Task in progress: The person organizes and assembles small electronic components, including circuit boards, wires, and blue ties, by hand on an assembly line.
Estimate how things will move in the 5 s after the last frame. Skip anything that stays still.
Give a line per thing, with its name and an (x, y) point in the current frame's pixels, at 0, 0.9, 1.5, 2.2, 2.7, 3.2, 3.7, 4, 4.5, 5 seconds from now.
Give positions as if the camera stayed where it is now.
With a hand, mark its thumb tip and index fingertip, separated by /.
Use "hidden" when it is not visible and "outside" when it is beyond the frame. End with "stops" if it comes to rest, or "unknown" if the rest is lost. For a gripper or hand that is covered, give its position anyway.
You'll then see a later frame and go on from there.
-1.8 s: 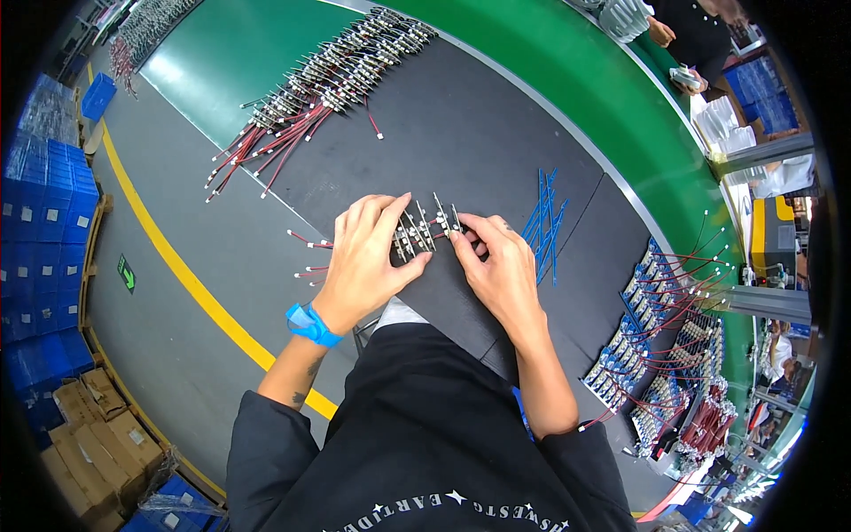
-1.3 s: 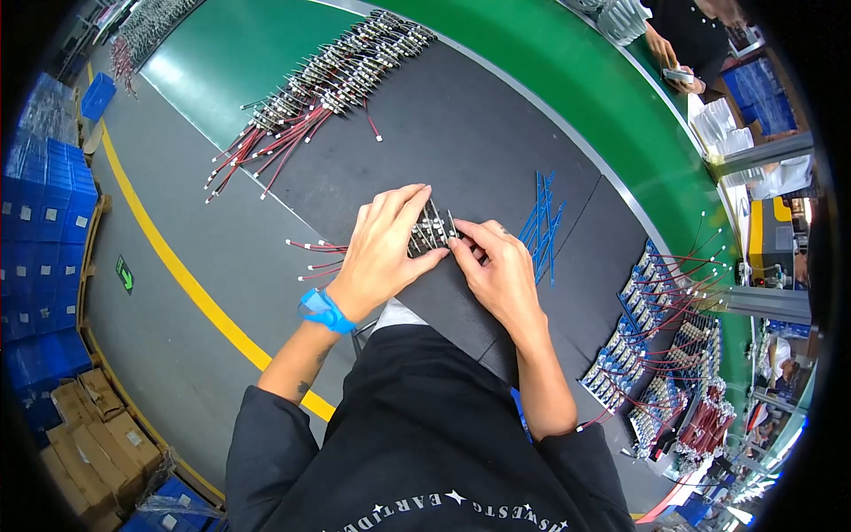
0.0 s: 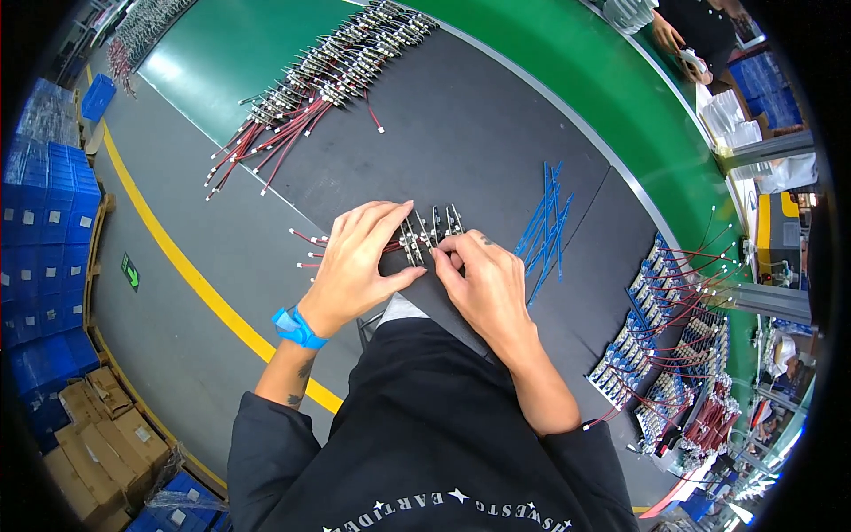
bunch of small circuit boards with red wires: (428, 233) (416, 244) (379, 244) (302, 135) (309, 126) (306, 127) (295, 115) (297, 114) (289, 121) (289, 121)
left hand: (414, 272)/(410, 203) (388, 270)/(389, 254) (362, 268)/(358, 257) (292, 159)/(287, 155) (311, 154)/(282, 121) (330, 133)/(298, 99) (316, 111)/(290, 90) (335, 122)/(317, 91) (435, 252)/(447, 228) (477, 269)/(498, 232)
right hand: (441, 254)/(450, 253) (453, 252)/(452, 232) (415, 246)/(410, 229) (326, 123)/(325, 111) (348, 141)/(350, 133) (368, 189)/(367, 171) (397, 292)/(388, 277) (413, 305)/(407, 291) (446, 409)/(440, 410) (467, 426)/(461, 418)

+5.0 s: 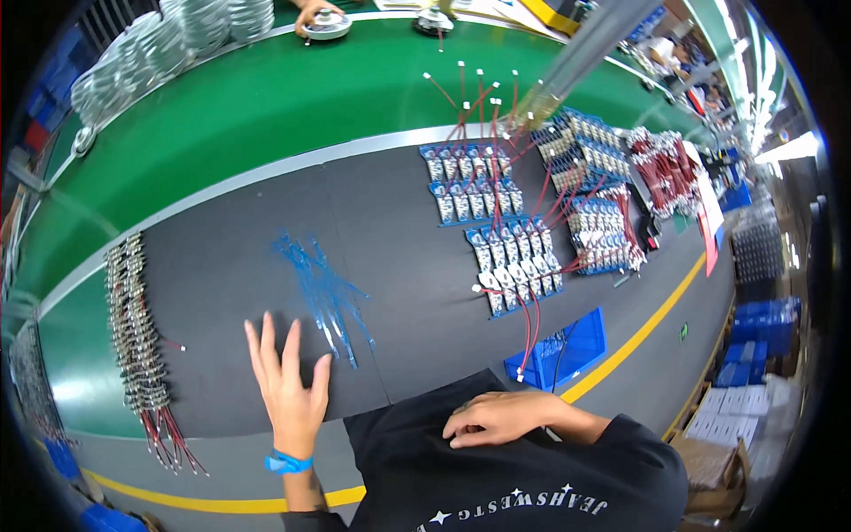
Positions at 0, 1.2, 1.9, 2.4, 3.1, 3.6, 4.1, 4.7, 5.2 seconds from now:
blue circuit board panel with red wires: (509, 243) (471, 306) (373, 363) (329, 371) (307, 409) (274, 465) (293, 435) (257, 484) (304, 428)
blue circuit board panel with red wires: (521, 283) (511, 333) (379, 374) (448, 286) stops
bunch of six circuit boards with red wires: hidden hidden hidden hidden hidden (237, 358) (222, 323) (214, 341) (189, 380)
thin blue strip: hidden hidden hidden (294, 385) (256, 397) (251, 410) (246, 421) (216, 478) (259, 411)
left hand: (321, 358)/(299, 325) (392, 381)/(401, 362) (312, 367)/(345, 356) (280, 375)/(305, 356) (254, 406)/(286, 391) (231, 454)/(250, 452) (260, 432)/(271, 424) (214, 474)/(235, 467) (264, 417)/(281, 407)
right hand: (453, 442)/(450, 435) (537, 329)/(519, 315) (405, 298)/(389, 328) (493, 220)/(483, 227) (301, 381)/(282, 357) (259, 345)/(251, 337) (271, 397)/(257, 389) (256, 318)/(251, 312) (288, 410)/(280, 403)

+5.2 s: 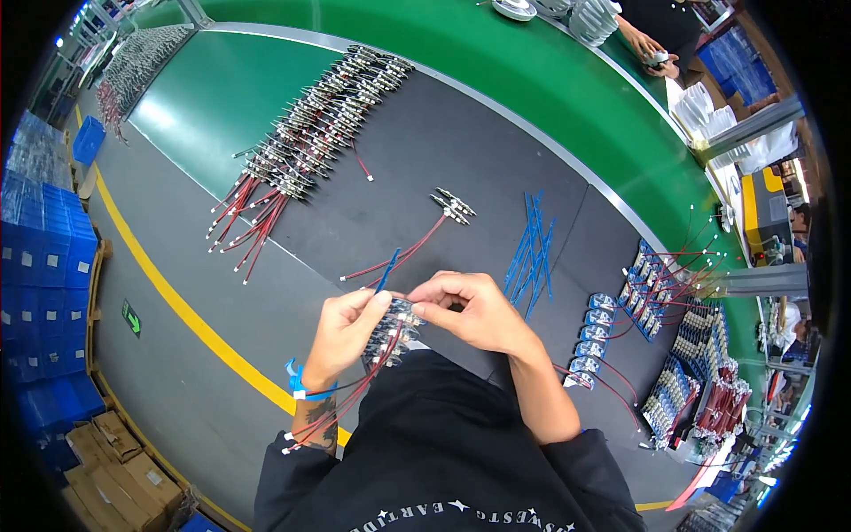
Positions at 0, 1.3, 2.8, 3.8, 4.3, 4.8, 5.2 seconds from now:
blue circuit board panel with red wires: (392, 332) (397, 319) (372, 346) (393, 336) (405, 362) (424, 249) hidden
thin blue strip: (382, 286) (396, 267) (362, 279) (360, 262) (359, 285) (224, 299) (469, 260)
left hand: (385, 295)/(400, 301) (369, 301)/(383, 316) (340, 333)/(374, 360) (375, 332)/(389, 341) (381, 364)/(360, 394) (265, 325)/(294, 369) (459, 351)/(430, 349)
right hand: (417, 310)/(413, 299) (425, 302)/(419, 294) (397, 342)/(390, 334) (422, 343)/(412, 329) (430, 362)/(418, 356) (441, 263)/(443, 248) (466, 294)/(462, 275)

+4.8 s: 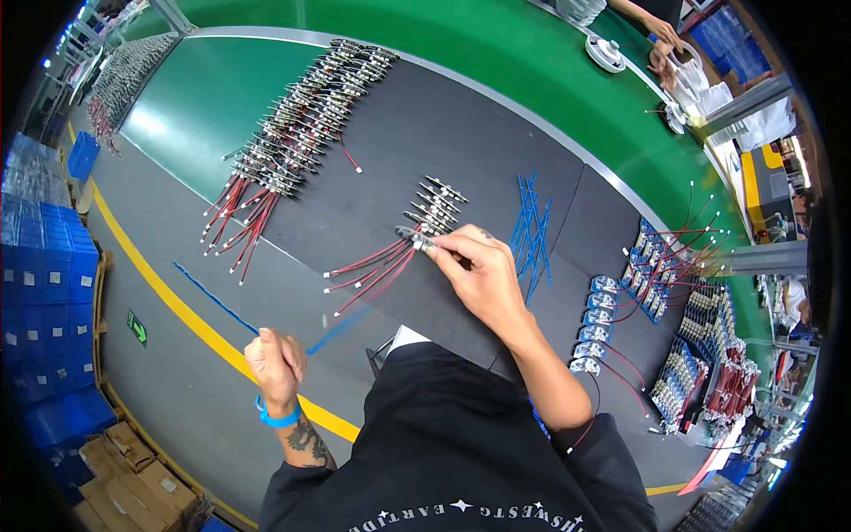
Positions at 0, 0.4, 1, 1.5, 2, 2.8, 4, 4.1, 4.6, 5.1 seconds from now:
bunch of six circuit boards with red wires: (435, 209) (435, 209) (433, 215) (429, 190) (422, 156) (416, 153) (408, 86) (408, 85) (398, 79) (420, 88)
thin blue strip: (219, 302) (461, 248) hidden hidden hidden hidden hidden hidden hidden hidden
dark gray work mat: (423, 190) (423, 190) (423, 190) (423, 190) (423, 169) (427, 191) (439, 203) stops
left hand: (261, 325)/(292, 368) (457, 342)/(428, 341) (408, 249)/(406, 238) (405, 219)/(399, 218) (402, 182)/(395, 184) (392, 174)/(385, 173) (391, 102)/(382, 106) (388, 101)/(380, 106) (380, 93)/(374, 97) (422, 133)/(415, 124)
right hand: (434, 253)/(435, 237) (461, 283)/(455, 263) (459, 196)/(455, 179) (476, 228)/(482, 198) (453, 314)/(452, 288) (360, 284)/(365, 243) (392, 354)/(409, 289) (395, 352)/(408, 290) (400, 344)/(407, 289) (391, 478)/(375, 441)

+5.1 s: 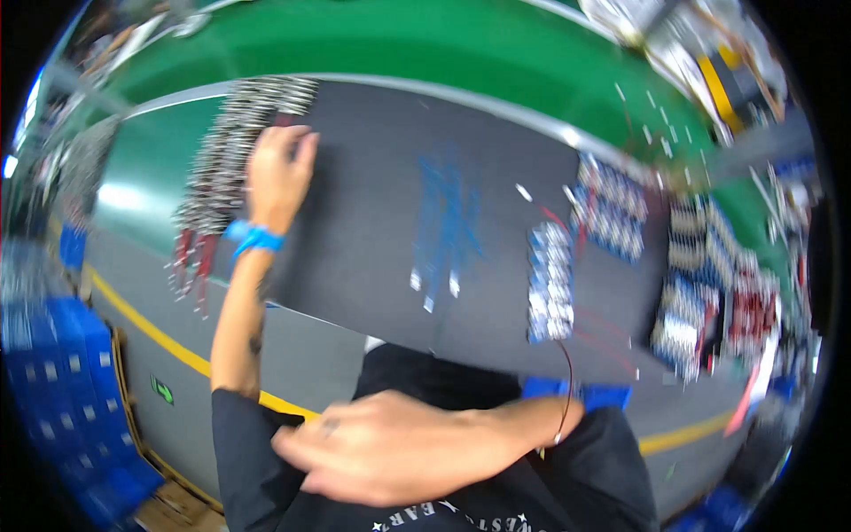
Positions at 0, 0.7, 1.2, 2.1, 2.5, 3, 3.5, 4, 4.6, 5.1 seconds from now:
blue circuit board panel with red wires: (551, 282) (554, 287) (544, 286) (467, 275) (465, 284) (470, 291) (474, 304) (468, 299) (461, 294) (458, 299)
thin blue strip: hidden (571, 287) (572, 287) (499, 284) (493, 292) (495, 302) (494, 331) (489, 325) (477, 319) (469, 331)
left hand: (311, 138)/(304, 132) (544, 280)/(556, 221) (534, 258)/(541, 209) (433, 267)/(449, 276) (437, 263)/(458, 283) (445, 267)/(468, 286) (447, 273)/(472, 301) (445, 278)/(466, 298) (430, 264)/(461, 284) (429, 270)/(458, 294)
right hand: (320, 482)/(298, 447) (504, 438)/(500, 418) (556, 333)/(553, 309) (459, 360)/(466, 358) (447, 371)/(463, 377) (450, 371)/(453, 375) (458, 370)/(454, 380) (467, 343)/(466, 358) (462, 335)/(453, 350) (476, 314)/(459, 331)

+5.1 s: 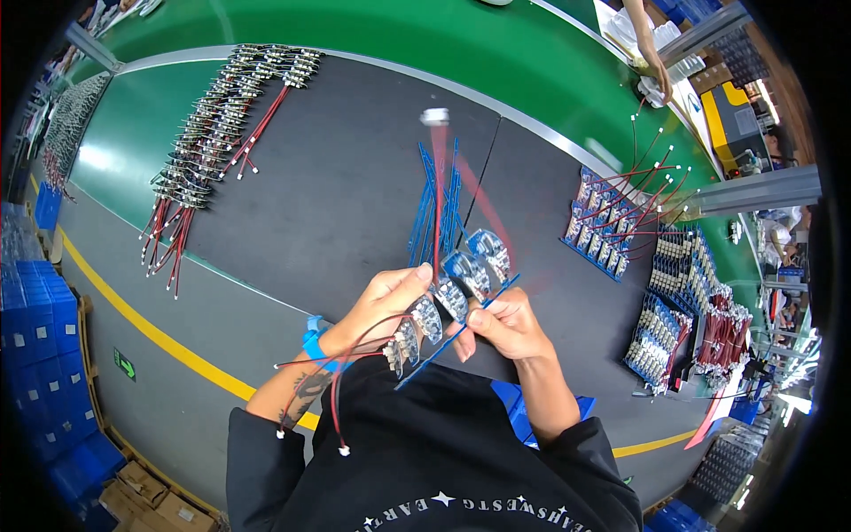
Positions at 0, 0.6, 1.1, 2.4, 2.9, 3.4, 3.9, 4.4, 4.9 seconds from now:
blue circuit board panel with red wires: (451, 299) (527, 238) (526, 236) (525, 237) (526, 235) (484, 260) (398, 337) (384, 341) (350, 296)
thin blue strip: (459, 332) (501, 281) (502, 280) (504, 281) (503, 281) (470, 324) (396, 382) (394, 398) (478, 234)
bunch of four circuit boards with red wires: hidden (379, 163) (303, 212) (347, 219) (329, 231) stops
left hand: (426, 267)/(451, 295) (375, 127)/(366, 149) (294, 189)/(286, 213) (340, 221)/(336, 217) (315, 261)/(307, 244) (317, 247)/(326, 238) (391, 292)/(378, 324) (369, 291)/(381, 333) (329, 271)/(336, 294)
right hand: (467, 316)/(449, 331) (517, 265)/(498, 280) (518, 263)/(498, 277) (521, 263)/(501, 278) (522, 262)/(501, 277) (477, 306)/(468, 328) (402, 371)/(409, 380) (403, 378)/(391, 393) (487, 195)/(495, 205)

